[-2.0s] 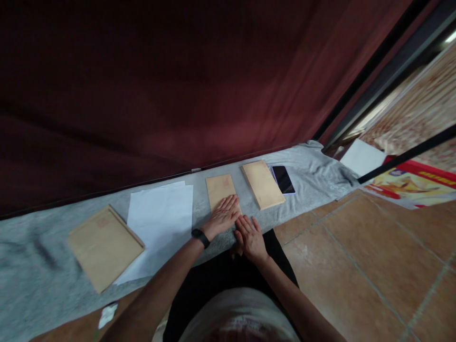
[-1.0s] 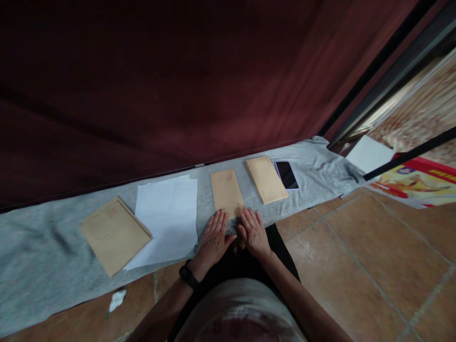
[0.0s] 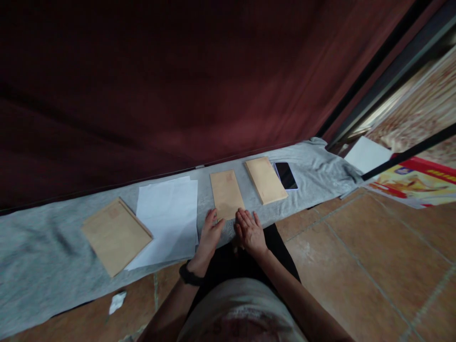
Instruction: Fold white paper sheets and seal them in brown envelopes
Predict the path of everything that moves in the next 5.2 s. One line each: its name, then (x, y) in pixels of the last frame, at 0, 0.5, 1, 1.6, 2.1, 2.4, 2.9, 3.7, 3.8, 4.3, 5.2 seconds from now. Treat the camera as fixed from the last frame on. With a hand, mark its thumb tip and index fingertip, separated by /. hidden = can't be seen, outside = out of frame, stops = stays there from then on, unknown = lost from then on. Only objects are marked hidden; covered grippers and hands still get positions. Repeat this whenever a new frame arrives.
brown envelope: (227, 194) (228, 191) (232, 185) (231, 192) (224, 195) stops
left hand: (224, 220)/(220, 210) (230, 215)/(229, 211) (239, 213)/(235, 205) (230, 216)/(226, 215) (222, 215)/(218, 213) (218, 204)/(217, 196) (228, 184)/(228, 174) (236, 199)/(237, 188) (237, 201)/(239, 190) (239, 214)/(243, 203) (239, 233)/(243, 217)
right hand: (238, 226)/(236, 214) (237, 223)/(236, 212) (242, 208)/(237, 218) (235, 211)/(230, 222) (242, 223)/(237, 217) (242, 227)/(236, 217) (241, 226)/(236, 216) (242, 227)/(236, 217) (242, 227)/(236, 217) (243, 227)/(238, 218) (242, 227)/(237, 213)

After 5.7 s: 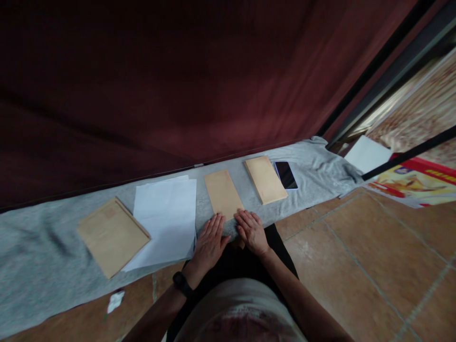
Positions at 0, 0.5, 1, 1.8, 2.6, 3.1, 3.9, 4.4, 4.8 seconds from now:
left hand: (229, 237)/(225, 219) (233, 205)/(231, 192) (225, 199)/(219, 187) (234, 233)/(234, 216) unknown

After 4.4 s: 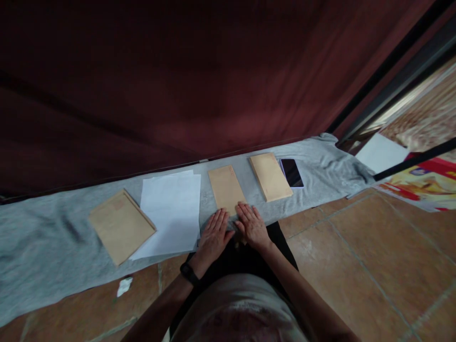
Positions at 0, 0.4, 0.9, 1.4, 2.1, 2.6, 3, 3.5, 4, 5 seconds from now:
right hand: (236, 224)/(235, 208) (235, 220)/(232, 206) (231, 198)/(226, 187) (226, 182)/(223, 172) (215, 195)/(211, 185) (221, 207)/(215, 198) (227, 219)/(221, 205) (233, 206)/(228, 195) (229, 182)/(227, 172) (236, 229)/(232, 214)

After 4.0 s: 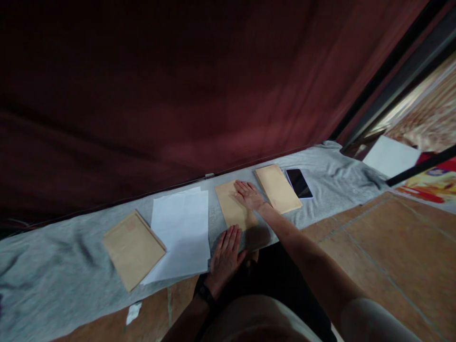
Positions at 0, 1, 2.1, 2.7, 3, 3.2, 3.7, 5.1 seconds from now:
left hand: (244, 250)/(241, 232) (245, 251)/(241, 231) (240, 235)/(236, 226) (249, 225)/(251, 226) (250, 226)/(252, 235) (253, 237)/(256, 250) (256, 253)/(253, 233) (246, 218)/(250, 207)
right hand: (237, 196)/(234, 186) (247, 246)/(242, 230) (256, 223)/(251, 219) (254, 224)/(250, 221) (254, 223)/(253, 222) (256, 224)/(254, 220) (256, 232)/(250, 224) (255, 242)/(248, 230)

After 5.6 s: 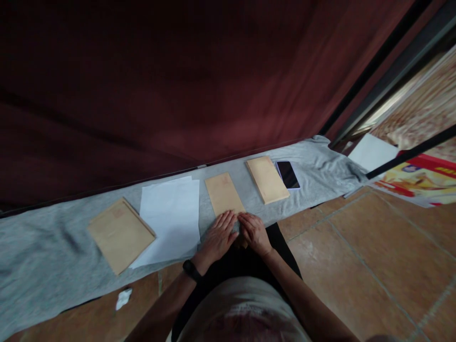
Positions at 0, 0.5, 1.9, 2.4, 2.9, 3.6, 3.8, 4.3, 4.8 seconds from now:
left hand: (237, 234)/(237, 217) (238, 239)/(234, 219) (233, 243)/(233, 224) (235, 242)/(236, 223) (235, 242)/(230, 223) (226, 243)/(225, 224) (227, 244)/(225, 224) (230, 243)/(226, 224) (240, 239)/(238, 219)
right hand: (244, 229)/(237, 217) (238, 232)/(233, 220) (239, 230)/(234, 217) (238, 230)/(234, 218) (242, 228)/(239, 215) (227, 239)/(223, 225) (231, 234)/(226, 222) (243, 227)/(239, 215) (243, 228)/(239, 216)

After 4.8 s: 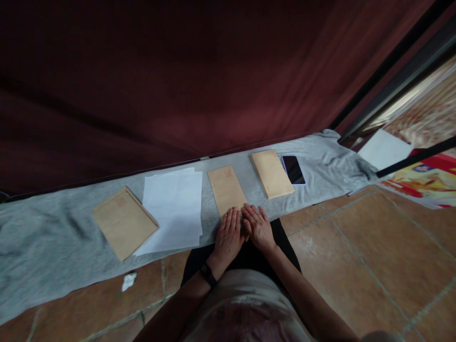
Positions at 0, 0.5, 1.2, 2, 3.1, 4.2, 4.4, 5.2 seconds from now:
brown envelope: (227, 191) (227, 191) (227, 191) (227, 191) (227, 191) (236, 182) (250, 178) (274, 173)
left hand: (241, 233)/(240, 212) (235, 233)/(231, 214) (230, 236)/(231, 216) (233, 236)/(229, 215) (224, 218)/(220, 210) (234, 210)/(235, 209) (236, 213)/(235, 212) (236, 218)/(236, 217)
right hand: (245, 221)/(241, 209) (247, 221)/(244, 208) (237, 229)/(232, 216) (251, 222)/(247, 210) (241, 223)/(237, 211) (252, 208)/(247, 207) (263, 201)/(263, 209) (281, 190)/(281, 196)

